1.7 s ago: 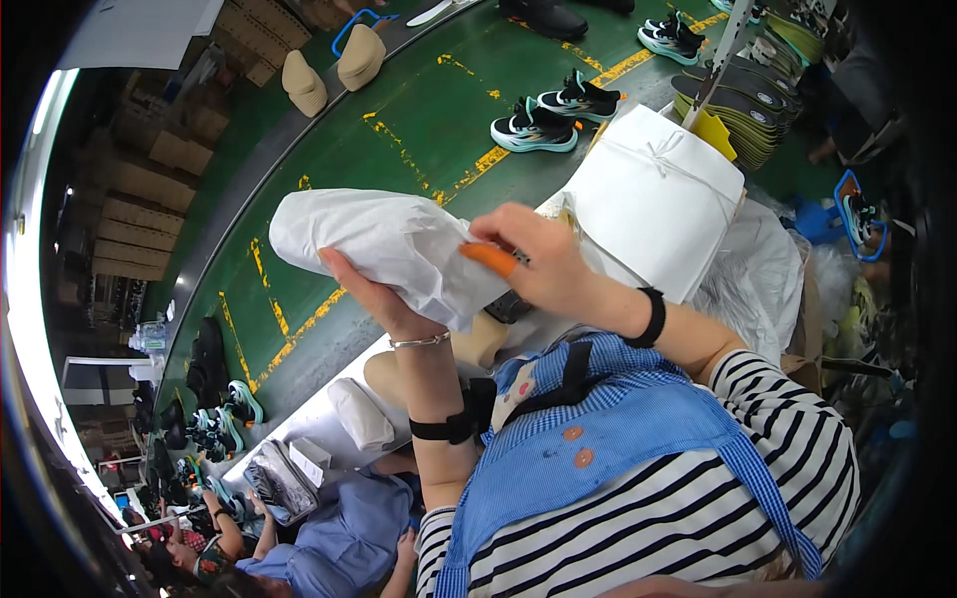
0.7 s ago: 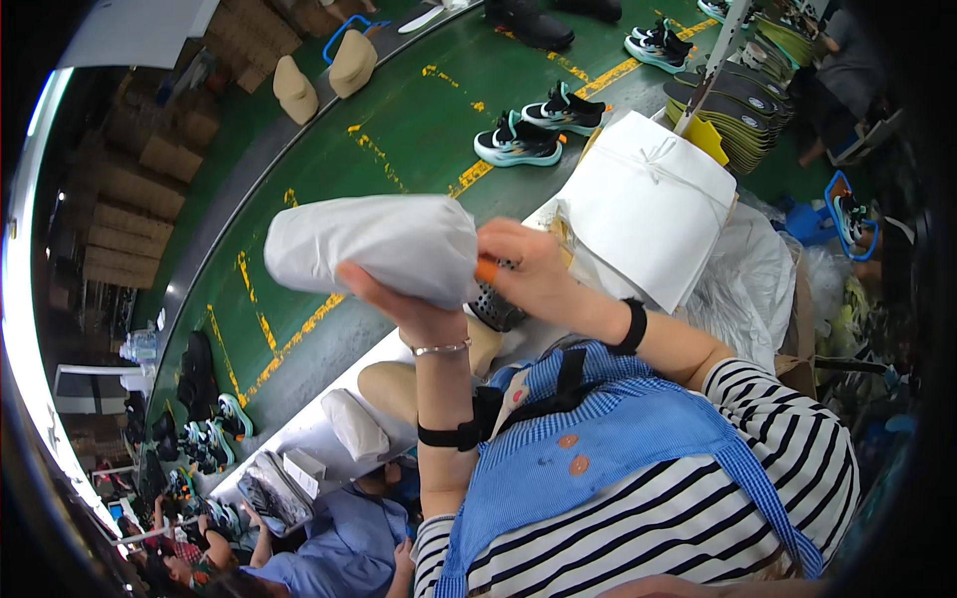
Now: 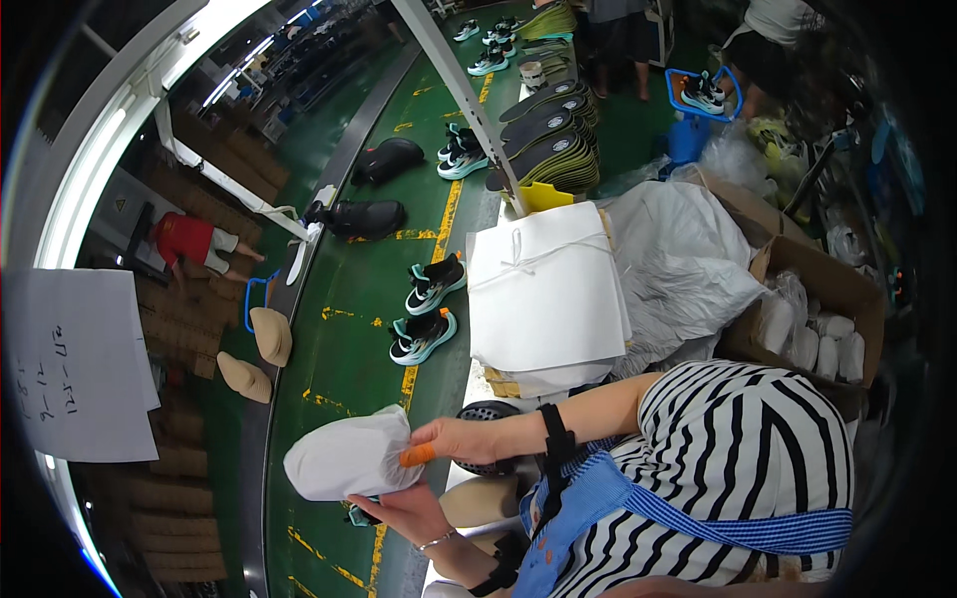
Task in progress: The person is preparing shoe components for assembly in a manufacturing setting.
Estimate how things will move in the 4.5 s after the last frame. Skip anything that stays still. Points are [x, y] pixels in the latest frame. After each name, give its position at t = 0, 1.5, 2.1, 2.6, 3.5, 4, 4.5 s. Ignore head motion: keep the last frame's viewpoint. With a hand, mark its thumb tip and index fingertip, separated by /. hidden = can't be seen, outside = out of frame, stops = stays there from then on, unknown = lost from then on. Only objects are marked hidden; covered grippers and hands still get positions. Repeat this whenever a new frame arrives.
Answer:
shoe wrapped in white tissue paper: [353, 457] [413, 443] [515, 468] [515, 477] [509, 469] [505, 473] [510, 467]
left hand: [348, 505]/[361, 459] [399, 483]/[403, 439] [494, 491]/[516, 471] [455, 470]/[448, 455] [437, 464]/[448, 440] [450, 476]/[462, 448] [471, 485]/[490, 460]
right hand: [405, 461]/[395, 466] [428, 411]/[427, 438] [444, 455]/[445, 444] [437, 459]/[434, 450] [440, 453]/[451, 441] [434, 459]/[442, 446] [442, 447]/[451, 434]

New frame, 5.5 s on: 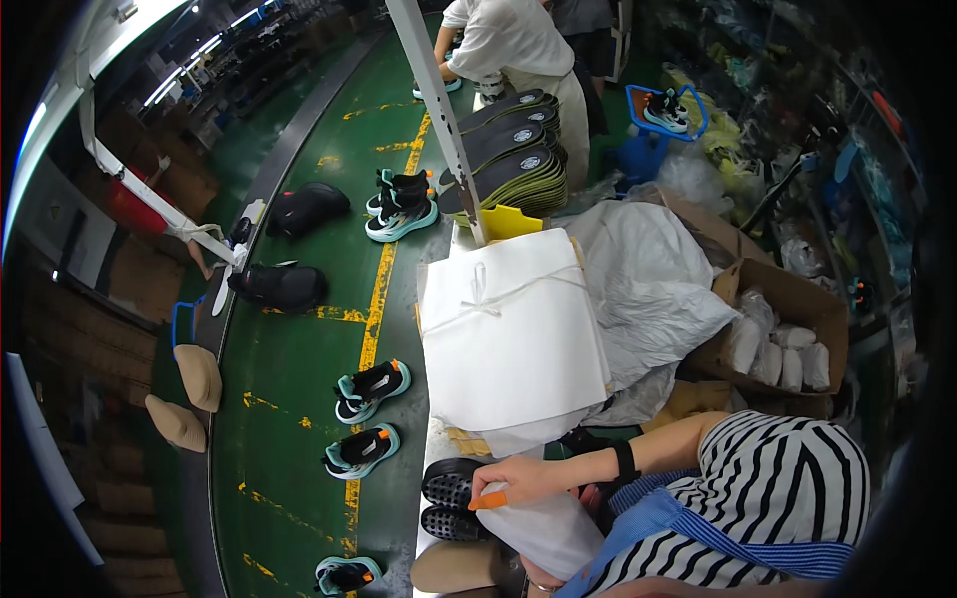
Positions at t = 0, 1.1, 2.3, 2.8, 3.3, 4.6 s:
shoe wrapped in white tissue paper: [541, 528] [517, 481] [480, 521] outside outside outside
left hand: [444, 529]/[477, 505] [484, 445]/[513, 427] [427, 575]/[424, 544] outside outside outside
right hand: [478, 508]/[479, 499] [486, 402]/[461, 394] [420, 500]/[422, 494] outside outside [435, 507]/[434, 497]

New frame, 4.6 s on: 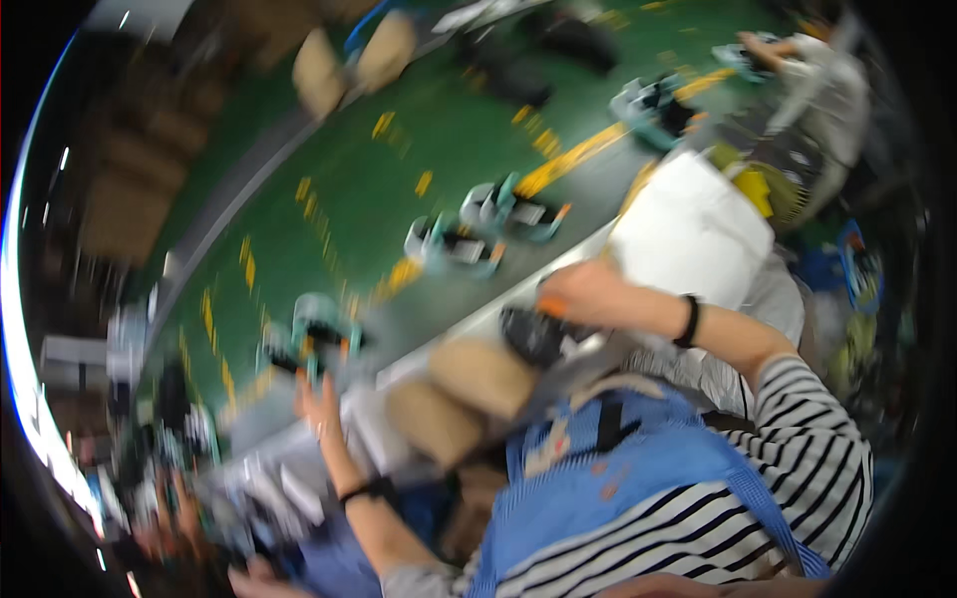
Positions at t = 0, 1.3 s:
pair of black and mint sneakers: [309, 338] [479, 237]
pair of black and mint sneakers: [484, 227] [563, 179]
left hand: [331, 375]/[313, 372] [491, 240]/[473, 240]
right hand: [548, 306]/[550, 299] [580, 196]/[581, 192]

